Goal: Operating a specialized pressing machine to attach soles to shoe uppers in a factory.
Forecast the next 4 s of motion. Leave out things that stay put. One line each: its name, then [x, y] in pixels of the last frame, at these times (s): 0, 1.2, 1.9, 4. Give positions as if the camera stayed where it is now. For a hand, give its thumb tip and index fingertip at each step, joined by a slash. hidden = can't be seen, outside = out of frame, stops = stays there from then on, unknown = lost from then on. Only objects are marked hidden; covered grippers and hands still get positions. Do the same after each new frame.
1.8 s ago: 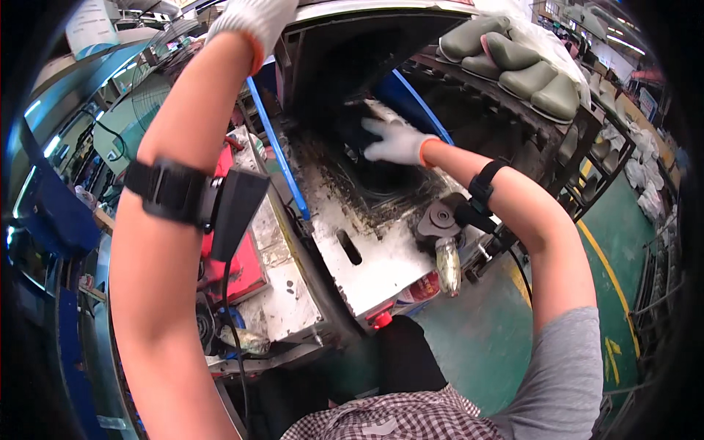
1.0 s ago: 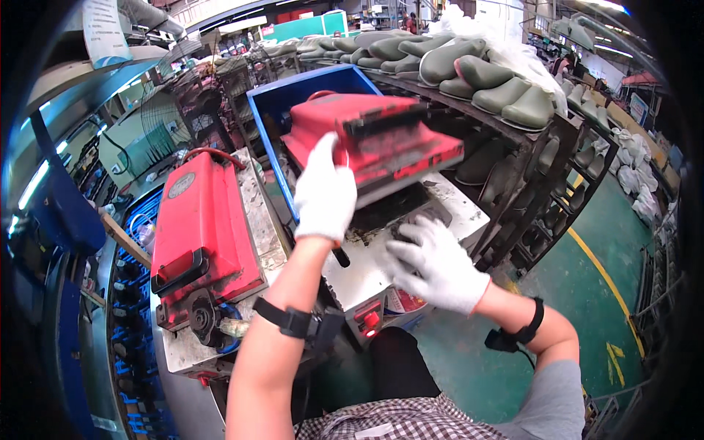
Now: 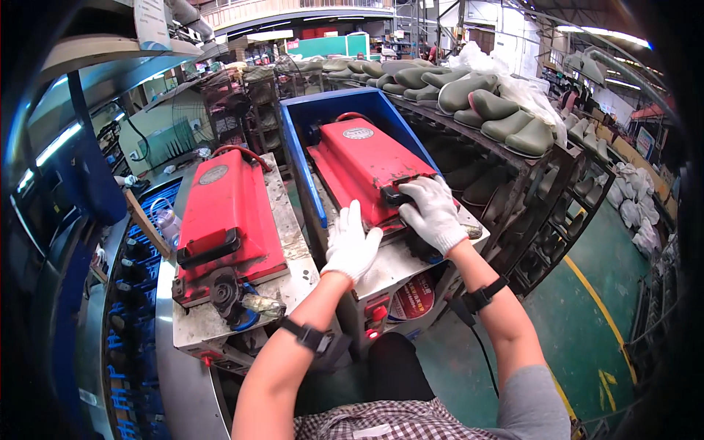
left hand: [369, 229]/[349, 201] [250, 243]/[232, 246] stops
right hand: [405, 208]/[405, 189] [393, 196]/[403, 188] stops

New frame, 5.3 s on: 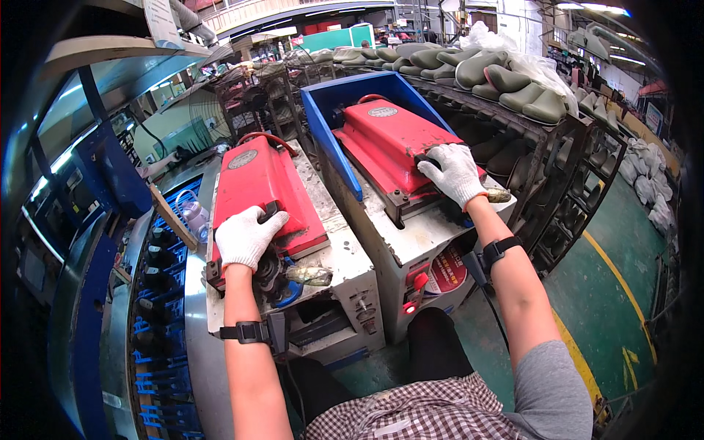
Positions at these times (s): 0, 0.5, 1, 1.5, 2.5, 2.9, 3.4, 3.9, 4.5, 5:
left hand: [285, 217]/[263, 224] [284, 217]/[263, 224] [284, 216]/[262, 225] [284, 217]/[262, 225] [284, 217]/[262, 225] [284, 217]/[263, 223] [293, 215]/[271, 224] [289, 216]/[265, 225] [285, 220]/[266, 223] [271, 227]/[266, 214]
right hand: [421, 167]/[430, 159] [420, 166]/[429, 159] [421, 167]/[430, 160] [421, 167]/[430, 159] [422, 167]/[430, 160] [419, 166]/[428, 160] [430, 165]/[437, 159] [423, 166]/[432, 159] [315, 241]/[307, 223] [264, 341]/[242, 308]

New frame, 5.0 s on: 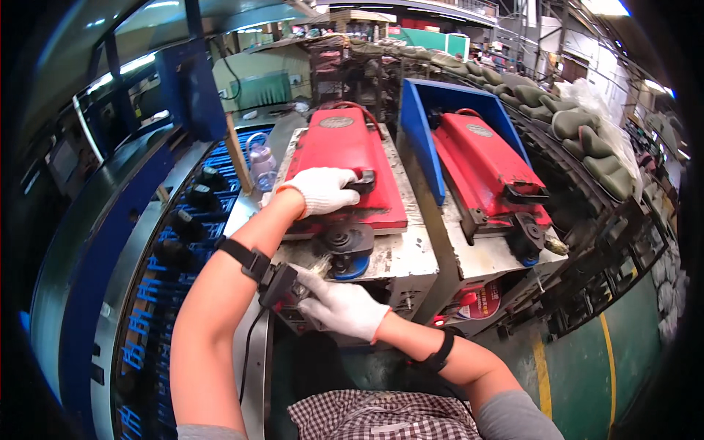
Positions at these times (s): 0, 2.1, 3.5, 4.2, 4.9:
red press lid with black handle: [341, 163] [331, 97] [331, 97] [331, 97] [344, 123]
metal cam latch with taped handle: [342, 241] [312, 256] stops
black shoe on a last: hidden [136, 375] [188, 277] [339, 154] [334, 179]
left hand: [357, 198]/[351, 184] [168, 259]/[158, 268] [174, 307]/[184, 275] [263, 118]/[246, 77] [345, 92]/[335, 83]
right hand: [308, 305]/[298, 267] [454, 220]/[441, 213] [276, 249]/[274, 207] [316, 177]/[331, 159] [375, 262]/[366, 261]

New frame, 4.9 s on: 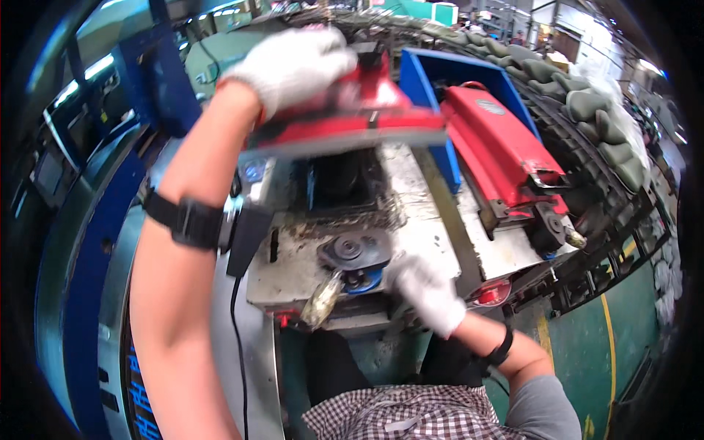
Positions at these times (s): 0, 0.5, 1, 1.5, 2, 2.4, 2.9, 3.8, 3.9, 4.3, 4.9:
red press lid with black handle: [500, 145] [500, 145] [500, 145] [500, 145] [500, 145] [500, 145] [505, 145] [549, 84] [556, 81] [518, 82] [518, 82]
red press lid with black handle: [347, 104] [347, 151] [353, 151] [338, 152] stops
black shoe on a last: hidden hidden hidden hidden hidden hidden hidden [485, 153] [485, 149] [518, 186] [240, 319]
left hand: [350, 67]/[334, 56] [369, 198]/[345, 198] [373, 203]/[348, 200] [383, 196]/[355, 195] [372, 195]/[345, 190] [438, 197]/[432, 156] [530, 222]/[540, 182] [549, 81]/[535, 49] [550, 66]/[538, 47] [518, 136]/[472, 98] [235, 376]/[252, 314]
right hand: [396, 275]/[384, 271] [325, 289]/[290, 291] [474, 265]/[459, 249] [563, 215]/[562, 215] [559, 211]/[558, 211] [560, 213]/[560, 214] [561, 223]/[562, 224] [495, 183]/[503, 151] [495, 180]/[501, 149] [562, 180]/[534, 171] [347, 340]/[328, 301]

